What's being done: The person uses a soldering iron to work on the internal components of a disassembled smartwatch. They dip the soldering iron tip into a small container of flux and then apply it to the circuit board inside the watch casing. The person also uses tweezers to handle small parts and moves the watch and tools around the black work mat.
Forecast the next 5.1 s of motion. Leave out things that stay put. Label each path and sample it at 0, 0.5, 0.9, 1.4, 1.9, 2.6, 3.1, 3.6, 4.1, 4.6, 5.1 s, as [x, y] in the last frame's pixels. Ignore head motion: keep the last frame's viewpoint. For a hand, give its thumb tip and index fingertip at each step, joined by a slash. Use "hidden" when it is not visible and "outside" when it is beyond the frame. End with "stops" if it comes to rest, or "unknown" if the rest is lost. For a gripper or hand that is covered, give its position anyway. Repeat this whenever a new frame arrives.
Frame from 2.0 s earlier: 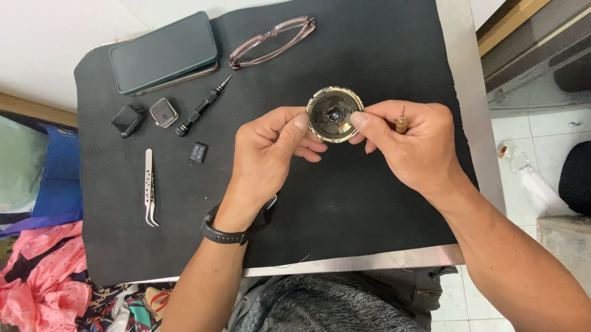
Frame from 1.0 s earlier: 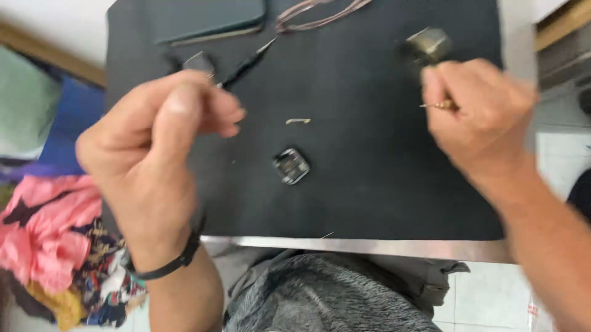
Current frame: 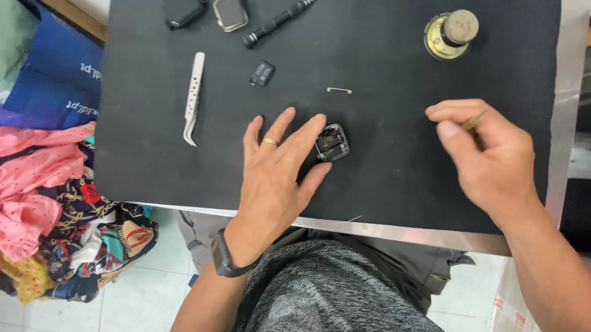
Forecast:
gold precision screwdriver with purple band: [475, 123] [459, 135] [456, 133] [459, 143] [445, 124] [425, 98] [419, 150] [394, 162] [393, 164] [430, 148] [432, 149]
open smartwatch casing with exposed internals: [331, 143] [332, 143] [330, 141] [336, 148] [344, 149] stops
left hand: [324, 159]/[321, 121] [327, 159]/[331, 148] [337, 163]/[319, 112] [340, 159]/[336, 120] [346, 165]/[336, 125] [332, 167]/[344, 123] stops
right hand: [447, 122]/[433, 118] [473, 137]/[469, 121] [466, 123]/[463, 136] [439, 140]/[459, 107] outside [402, 93]/[415, 53] [392, 137]/[409, 114] [362, 158]/[384, 151] [361, 153]/[379, 144] [406, 127]/[434, 108] [412, 126]/[444, 102]

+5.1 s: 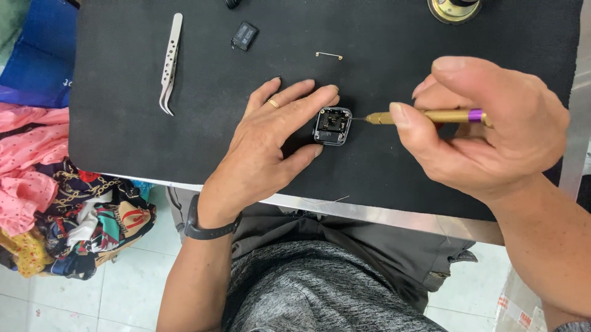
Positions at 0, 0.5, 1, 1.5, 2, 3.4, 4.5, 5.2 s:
gold precision screwdriver with purple band: [425, 117] [511, 76] outside outside outside outside outside [457, 30]
left hand: [316, 148]/[330, 91] [317, 147]/[333, 91] [325, 145]/[320, 94] [329, 144]/[324, 99] [331, 146]/[326, 103] [331, 146]/[330, 104] [329, 148]/[326, 102] [338, 143]/[328, 91]
right hand: [404, 93]/[438, 57] [502, 37]/[532, 44] outside outside outside outside outside [469, 6]/outside

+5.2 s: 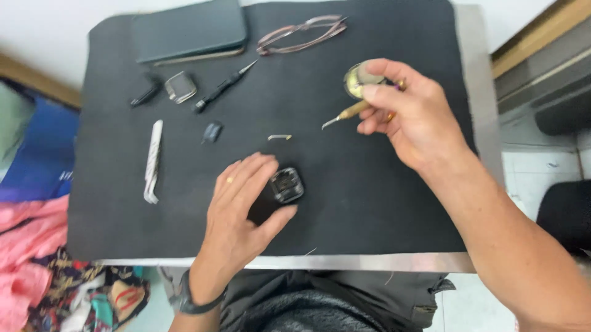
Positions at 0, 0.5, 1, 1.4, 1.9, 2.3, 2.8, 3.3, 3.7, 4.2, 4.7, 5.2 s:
gold precision screwdriver with purple band: [365, 105] [327, 142] [319, 147] [318, 148] [331, 147] [338, 181] stops
left hand: [292, 203]/[274, 164] [280, 181]/[268, 177] [268, 180]/[264, 181] [265, 179]/[265, 184] [266, 182]/[266, 186] [271, 186]/[270, 188] stops
right hand: [366, 91]/[368, 71] [327, 128]/[325, 111] [321, 136]/[319, 120] [320, 137]/[319, 120] [333, 135]/[337, 109] [342, 166]/[355, 142] [337, 173]/[347, 155] [330, 166]/[337, 155] [332, 168]/[342, 151] stops

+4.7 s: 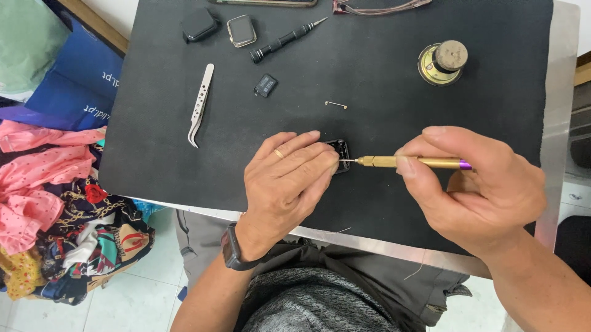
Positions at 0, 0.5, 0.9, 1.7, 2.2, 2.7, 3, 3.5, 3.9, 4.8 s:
gold precision screwdriver with purple band: [406, 162] [407, 164] [401, 163] [416, 119] [559, 44] outside [562, 36] [559, 40] [517, 61] [480, 73]
thin metal bracket with end loops: [336, 104] [336, 104] [336, 104] [336, 104] [336, 104] [336, 104] [338, 101] [336, 82] [334, 83] [334, 89]
left hand: [333, 154]/[334, 158] [333, 154]/[334, 158] [336, 155]/[335, 162] [343, 176]/[327, 124] [330, 175]/[319, 125] [327, 104]/[335, 82] [331, 93]/[334, 93] [333, 90]/[328, 94] [331, 95]/[315, 93] [318, 80]/[330, 84]
right hand: [405, 148]/[431, 130] [406, 149]/[431, 132] [392, 160]/[413, 129] [410, 113]/[435, 62] [562, 32]/outside outside [564, 23]/outside [555, 23]/outside [523, 44]/[534, 29] [481, 60]/[527, 16]

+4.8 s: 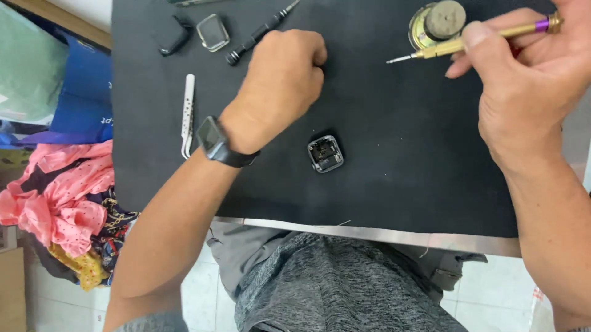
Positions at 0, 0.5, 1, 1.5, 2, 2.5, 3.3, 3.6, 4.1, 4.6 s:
gold precision screwdriver with purple band: [474, 42] [470, 43] [468, 43] [468, 42] [469, 41] [456, 50] [444, 52] stops
thin metal bracket with end loops: [316, 79] [317, 82] [321, 68] [312, 55] [316, 94] [315, 139] [321, 149] [319, 141] [316, 128] [318, 140]
left hand: [300, 71]/[314, 72] [310, 73]/[298, 81] [300, 64]/[291, 75] [303, 66]/[297, 68] [306, 109]/[307, 111] [307, 150]/[313, 141] [310, 163]/[316, 151] [299, 156]/[319, 154] [310, 152]/[323, 139] [297, 154]/[298, 143]
right hand: [476, 25]/outside [468, 28]/[507, 18] [463, 32]/[489, 36] [470, 26]/outside [467, 28]/outside [454, 36]/[496, 11] [449, 36]/[448, 56] [447, 34]/[452, 65] [449, 35]/[473, 75] [455, 36]/[451, 76]

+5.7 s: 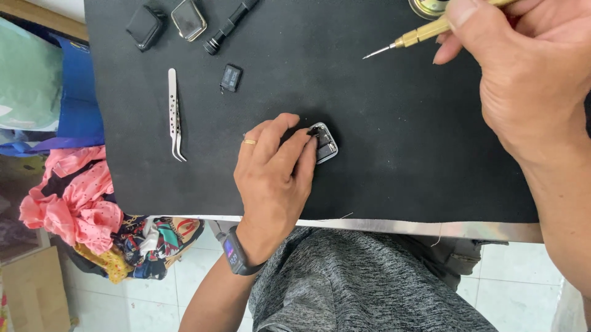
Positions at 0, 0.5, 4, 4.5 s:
gold precision screwdriver with purple band: [449, 22] [447, 21] hidden [436, 46]
left hand: [307, 134]/[308, 134] [268, 144]/[276, 149] [289, 157]/[303, 178] [313, 138]/[290, 122]
right hand: [457, 0]/[453, 34] outside/[457, 48] unknown

